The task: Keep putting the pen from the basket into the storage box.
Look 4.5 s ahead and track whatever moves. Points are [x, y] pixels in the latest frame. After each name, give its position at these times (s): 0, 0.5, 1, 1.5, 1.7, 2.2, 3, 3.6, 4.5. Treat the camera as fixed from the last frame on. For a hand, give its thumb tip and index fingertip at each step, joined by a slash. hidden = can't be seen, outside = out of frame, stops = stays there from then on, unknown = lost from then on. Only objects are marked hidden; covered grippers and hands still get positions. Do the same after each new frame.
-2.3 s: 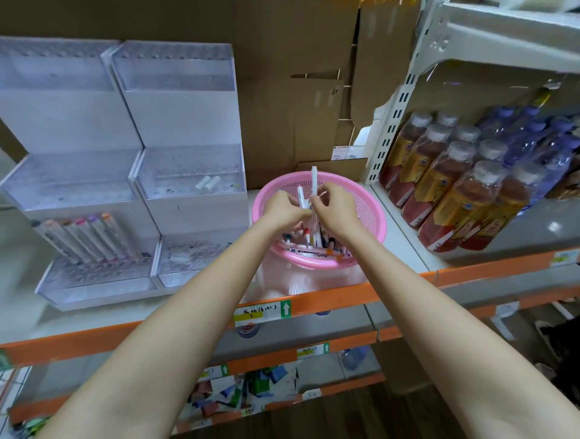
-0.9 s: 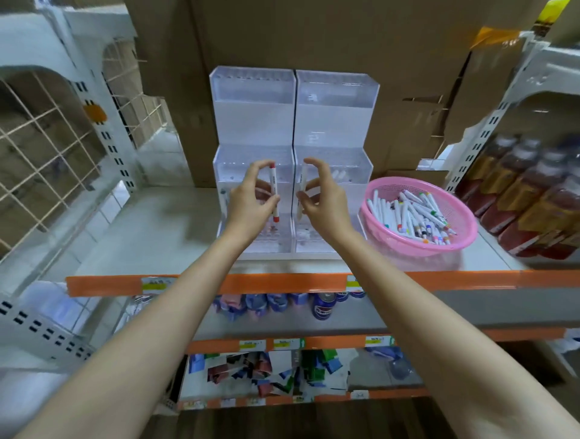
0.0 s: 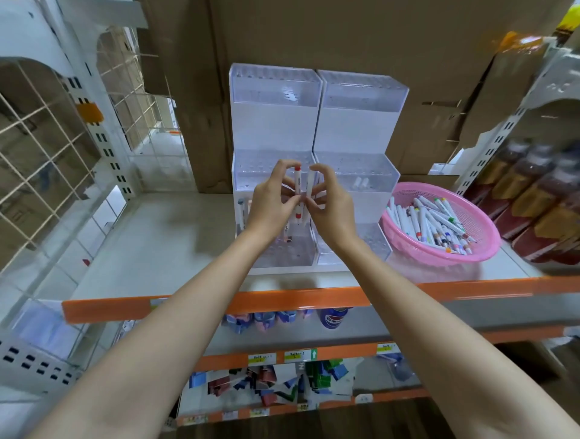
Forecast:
white pen with red cap: [298, 192] [297, 202] [298, 209] [297, 214] [297, 221] stops
white pen with white cap: [309, 188] [310, 190] [311, 194] [310, 200] [309, 207] [307, 217] stops
left hand: [304, 192]/[299, 166] [302, 200]/[297, 181] [302, 200]/[296, 182] [302, 200]/[295, 190] [301, 198]/[295, 198] [300, 204]/[294, 204] [298, 206]/[295, 204] [274, 211]/[283, 201] [275, 216]/[286, 198]
right hand: [307, 197]/[311, 170] [307, 199]/[312, 173] [307, 198]/[314, 176] [307, 199]/[314, 184] [307, 193]/[315, 185] [307, 199]/[313, 192] [306, 205]/[314, 195] [312, 210]/[312, 201] [312, 209]/[312, 196]

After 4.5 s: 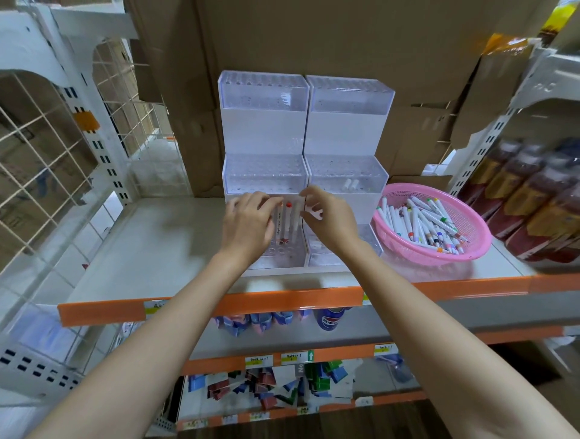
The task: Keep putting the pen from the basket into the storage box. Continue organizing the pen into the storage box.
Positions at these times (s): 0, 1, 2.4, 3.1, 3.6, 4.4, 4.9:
white pen with lavender cap: hidden hidden [424, 196] [308, 201] [233, 201] [231, 205] [234, 218]
white pen with pale cap: hidden hidden [434, 196] [330, 198] [259, 200] [241, 207] [243, 218]
left hand: [266, 218]/[276, 201] [422, 226]/[418, 214] [431, 211]/[427, 174] [314, 212]/[314, 173] [237, 211]/[231, 174] [227, 218]/[230, 185] [230, 218]/[236, 201]
right hand: [302, 211]/[302, 198] [436, 227]/[434, 210] [434, 216]/[434, 188] [332, 222]/[330, 176] [256, 211]/[257, 176] [240, 206]/[239, 183] [241, 207]/[243, 193]

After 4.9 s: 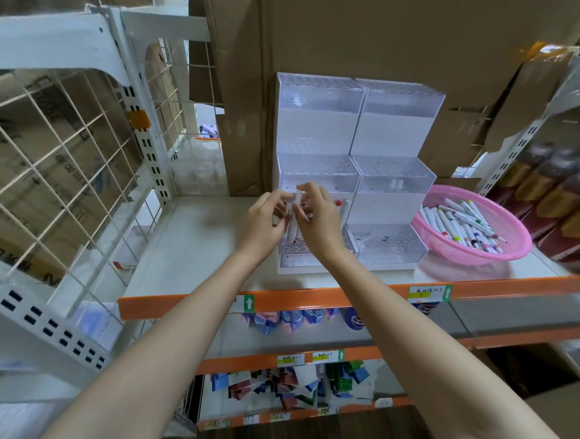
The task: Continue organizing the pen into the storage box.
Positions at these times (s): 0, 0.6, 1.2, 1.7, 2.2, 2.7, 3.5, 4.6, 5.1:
white pen with lavender cap: [286, 215] [285, 222] [285, 227] [290, 228] stops
white pen with pale cap: [295, 215] [294, 219] [292, 227] stops
white pen with teal cap: hidden hidden hidden hidden hidden hidden hidden [445, 204] [469, 195]
white pen with peach tip: hidden hidden hidden hidden hidden hidden hidden [458, 206] [482, 198]
left hand: [284, 215]/[291, 199] [284, 217]/[289, 207] [284, 215]/[287, 209] [278, 224]/[286, 205] [286, 232]/[288, 201] [398, 231]/[394, 203] [440, 222]/[437, 225] [446, 210]/[445, 189] [474, 200]/[475, 171]
right hand: [295, 204]/[297, 191] [293, 212]/[293, 198] [293, 220]/[295, 208] [300, 218]/[298, 207] [304, 230]/[299, 200] [408, 231]/[409, 203] [480, 230]/[480, 236] [457, 214]/[454, 204] [475, 203]/[486, 174]

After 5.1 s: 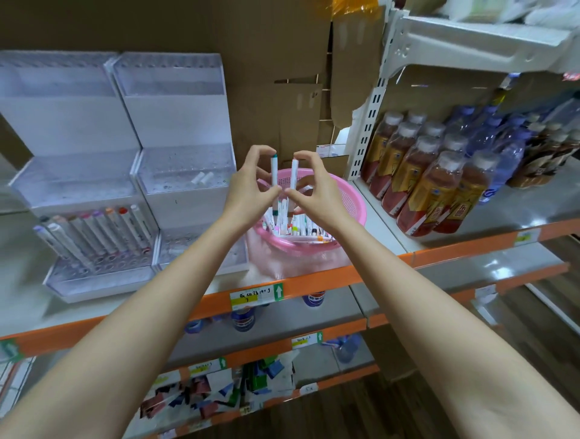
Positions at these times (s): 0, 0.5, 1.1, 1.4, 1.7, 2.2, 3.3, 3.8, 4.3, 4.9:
white pen with teal cap: [275, 183] [165, 206] [60, 202] [63, 212] [71, 219] [72, 229] [81, 244] stops
white pen with peach tip: [293, 184] [202, 200] [94, 201] [84, 207] [84, 209] [81, 219] [81, 227] [82, 232] [91, 244] [95, 242]
left hand: [282, 188]/[275, 154] [167, 203]/[149, 177] [61, 202]/[30, 173] [62, 210]/[38, 184] [69, 217]/[45, 196] [63, 212]/[44, 207] [63, 230]/[63, 222] [52, 249]/[61, 222] stops
right hand: [285, 190]/[293, 156] [203, 202]/[201, 168] [89, 209]/[79, 175] [75, 213]/[70, 181] [77, 214]/[68, 183] [68, 213]/[72, 194] [68, 213]/[72, 199] [73, 219]/[74, 205] [85, 227]/[88, 217] [96, 247]/[85, 215]

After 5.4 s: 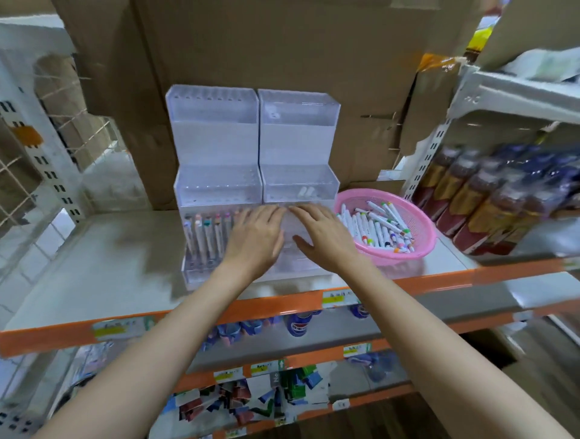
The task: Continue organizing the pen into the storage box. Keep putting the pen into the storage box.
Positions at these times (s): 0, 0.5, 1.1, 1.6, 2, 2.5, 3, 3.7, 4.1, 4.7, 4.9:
white pen with yellow-green cap: hidden hidden hidden [366, 208] [368, 200] [316, 201] [235, 201] [226, 206] [224, 213] [224, 218] [227, 224]
white pen with pale pink cap: hidden hidden hidden [381, 212] [379, 204] [332, 196] [258, 200] [238, 208] stops
left hand: [280, 232]/[278, 212] [380, 227]/[367, 221] [375, 229]/[363, 227] [374, 220]/[370, 223] [378, 206]/[372, 174] [326, 201]/[324, 171] [244, 204]/[234, 173] [227, 206]/[221, 182] [223, 205]/[215, 193] [224, 206]/[214, 198] [228, 210]/[220, 203]
right hand: [296, 237]/[293, 207] [394, 230]/[390, 211] [387, 222]/[388, 225] [383, 223]/[397, 224] [383, 211]/[384, 203] [335, 207]/[339, 196] [255, 213]/[251, 177] [234, 209]/[232, 190] [231, 211]/[232, 195] stops

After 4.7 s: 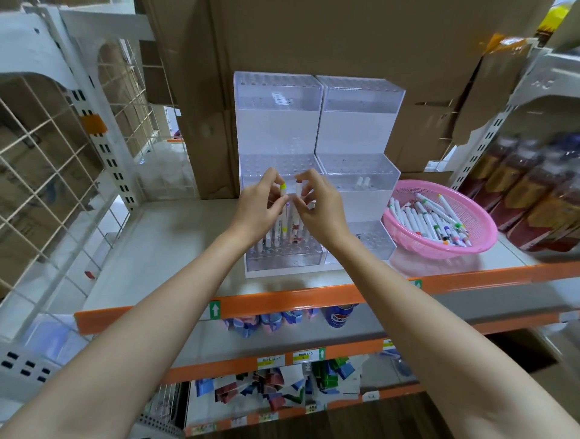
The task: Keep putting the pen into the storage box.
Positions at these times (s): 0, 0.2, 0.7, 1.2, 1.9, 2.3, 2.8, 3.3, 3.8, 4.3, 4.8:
white pen with yellow-green cap: [284, 207] [287, 213] [289, 222] [287, 227] stops
white pen with pale pink cap: [297, 201] [297, 202] [299, 204] [298, 208] [298, 216] [295, 226] stops
left hand: [288, 194]/[278, 187] [292, 199]/[284, 192] [292, 207]/[286, 206] [286, 218]/[281, 212] [276, 219]/[284, 208] [273, 224]/[285, 209] [269, 228]/[284, 207] [273, 228]/[284, 207] [366, 226]/[370, 208] [424, 221]/[418, 216] [418, 220]/[409, 222]
right hand: [290, 196]/[297, 184] [293, 197]/[297, 184] [296, 196]/[301, 185] [293, 200]/[298, 189] [297, 205]/[299, 192] [296, 208]/[299, 206] [297, 217]/[297, 204] [302, 226]/[298, 207] [385, 228]/[388, 213] [445, 225]/[441, 208] [424, 224]/[448, 230]

